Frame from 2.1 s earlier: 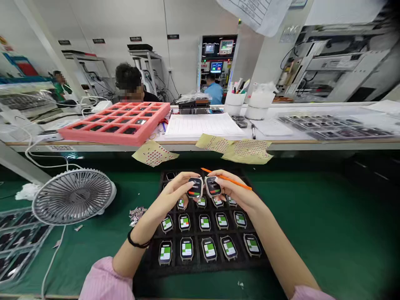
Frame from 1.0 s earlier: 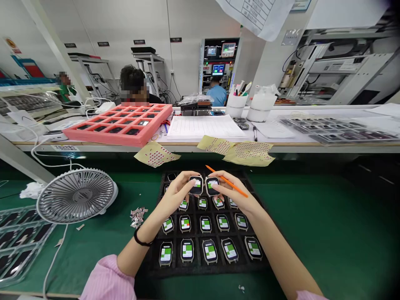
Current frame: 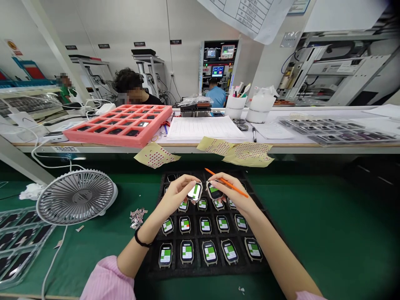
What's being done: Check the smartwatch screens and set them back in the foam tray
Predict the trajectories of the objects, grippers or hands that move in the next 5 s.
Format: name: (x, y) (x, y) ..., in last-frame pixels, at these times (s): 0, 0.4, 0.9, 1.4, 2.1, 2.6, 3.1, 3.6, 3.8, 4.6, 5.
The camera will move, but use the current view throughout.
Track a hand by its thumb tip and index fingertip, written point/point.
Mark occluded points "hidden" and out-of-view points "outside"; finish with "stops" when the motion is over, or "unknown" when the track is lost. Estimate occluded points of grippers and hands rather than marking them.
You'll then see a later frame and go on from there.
smartwatch: (195, 191) (196, 183) (191, 187) (194, 183) (193, 183) (194, 183) (194, 183) (194, 183) (194, 181) (192, 179) (190, 181)
smartwatch: (214, 191) (213, 185) (213, 187) (212, 186) (209, 184) (218, 185) (213, 181) (218, 182) (215, 181) (211, 184) (212, 185)
left hand: (198, 181)/(200, 183) (200, 188)/(200, 173) (196, 179)/(195, 181) (199, 187)/(197, 175) (196, 182)/(196, 175) (197, 182)/(197, 175) (196, 181)/(197, 175) (197, 182)/(197, 175) (200, 190)/(196, 172) (197, 187)/(192, 172) (197, 189)/(195, 171)
right hand: (211, 182)/(209, 182) (212, 184)/(210, 178) (213, 180)/(208, 180) (213, 183)/(208, 179) (212, 191)/(207, 177) (215, 179)/(213, 178) (214, 186)/(209, 173) (212, 182)/(213, 175) (211, 190)/(210, 175) (208, 191)/(206, 178) (209, 184)/(207, 179)

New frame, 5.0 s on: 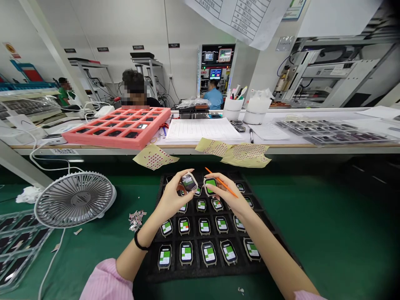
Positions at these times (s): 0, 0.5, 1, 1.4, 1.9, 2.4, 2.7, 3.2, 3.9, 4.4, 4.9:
orange stylus: (221, 182) (216, 186) (225, 196) (224, 198) (240, 182) (255, 205) (257, 211) (254, 211) (231, 192) (224, 189) (228, 185)
smartwatch: (189, 182) (200, 194) (201, 202) (201, 202) (196, 197) (197, 198) (199, 198) (198, 199) (196, 194) (194, 194) (193, 181)
smartwatch: (211, 186) (206, 191) (209, 199) (209, 200) (204, 195) (205, 196) (206, 196) (206, 197) (204, 192) (204, 192) (211, 185)
left hand: (195, 190)/(194, 172) (198, 199)/(206, 182) (204, 204)/(212, 187) (207, 206)/(213, 189) (200, 201)/(205, 184) (200, 203)/(205, 184) (202, 205)/(207, 185) (201, 205)/(206, 185) (197, 199)/(203, 182) (209, 202)/(205, 179) (198, 190)/(193, 172)
right hand: (207, 185)/(206, 180) (209, 183)/(198, 178) (208, 203)/(198, 189) (207, 209)/(198, 190) (240, 178)/(218, 174) (252, 194)/(227, 204) (251, 198)/(225, 206) (248, 200)/(221, 210) (218, 187)/(221, 197) (207, 191)/(224, 193) (213, 183)/(227, 189)

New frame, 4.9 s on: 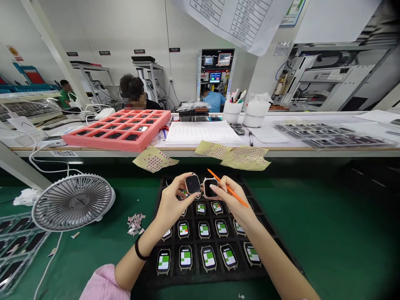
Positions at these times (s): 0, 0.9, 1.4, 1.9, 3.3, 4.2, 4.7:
orange stylus: (228, 188) (225, 185) (227, 185) (209, 176) hidden (215, 181) (215, 183)
smartwatch: (211, 187) (211, 186) (212, 186) (207, 178) hidden hidden hidden
smartwatch: (166, 195) (166, 195) (166, 195) (166, 195) (171, 185) (186, 185) (186, 185)
smartwatch: hidden hidden hidden (184, 195) (187, 184) (205, 189) (203, 187)
left hand: (198, 192)/(193, 175) (198, 193)/(193, 176) (194, 190)/(190, 174) (200, 183)/(199, 176) (178, 189)/(177, 178) (193, 184)/(192, 178) (189, 180)/(191, 178)
right hand: (213, 186)/(227, 192) (213, 181)/(222, 189) (213, 185)/(225, 190) (202, 173)/(204, 169) (187, 178)/(184, 179) (205, 183)/(202, 181) (205, 187)/(202, 180)

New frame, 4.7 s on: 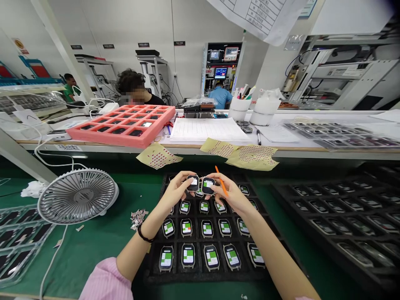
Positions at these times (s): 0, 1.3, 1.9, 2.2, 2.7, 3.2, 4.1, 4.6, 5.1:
smartwatch: (208, 186) (212, 186) (210, 184) (210, 185) (210, 185) (215, 190) (215, 190) (212, 187) (216, 189)
left hand: (195, 178)/(196, 176) (193, 177)/(197, 175) (200, 185)/(196, 174) (200, 185)/(196, 174) (197, 181)/(196, 174) (195, 179)/(195, 179) (196, 179)/(197, 177) (197, 182)/(197, 172) (194, 177)/(195, 179)
right hand: (210, 185)/(207, 179) (215, 181)/(210, 176) (210, 190)/(209, 174) (212, 186)/(209, 174) (211, 188)/(208, 174) (212, 182)/(209, 176) (211, 182)/(209, 175) (209, 194)/(208, 174) (213, 179)/(209, 175)

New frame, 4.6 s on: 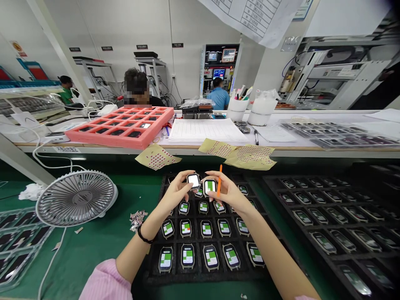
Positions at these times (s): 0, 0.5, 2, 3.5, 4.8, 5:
orange stylus: (219, 181) (223, 182) (221, 183) (211, 183) (217, 187) (218, 188)
smartwatch: (193, 181) (189, 187) (192, 183) (197, 195) (206, 193) (204, 193)
left hand: (196, 183)/(195, 173) (193, 178)/(193, 180) (199, 186)/(196, 176) (202, 195)/(208, 184) stops
right hand: (207, 194)/(206, 174) (211, 179)/(207, 175) (209, 184)/(208, 172) (202, 186)/(199, 175) unknown

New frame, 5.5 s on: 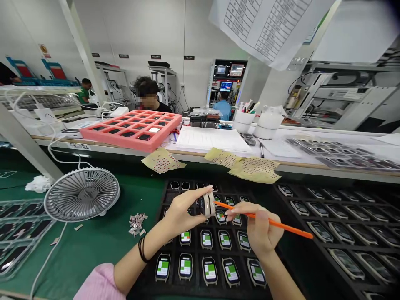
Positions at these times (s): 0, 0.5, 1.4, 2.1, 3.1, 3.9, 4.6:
orange stylus: (264, 219) (261, 224) hidden (231, 200) (242, 184) (238, 187) (234, 188)
smartwatch: (204, 205) (204, 204) (203, 202) (197, 203) (218, 188) (230, 187) (230, 187)
smartwatch: (211, 203) (211, 202) (211, 199) (209, 202) (237, 185) (241, 187) (244, 188)
smartwatch: hidden hidden hidden hidden (237, 207) (237, 207) (227, 204)
left hand: (207, 211)/(213, 188) (206, 210)/(212, 185) (205, 208)/(209, 184) (213, 215)/(211, 184) (222, 196)/(223, 185) (206, 194)/(205, 189) (206, 208)/(209, 197)
right hand: (257, 209)/(233, 215) (249, 212)/(228, 214) unknown

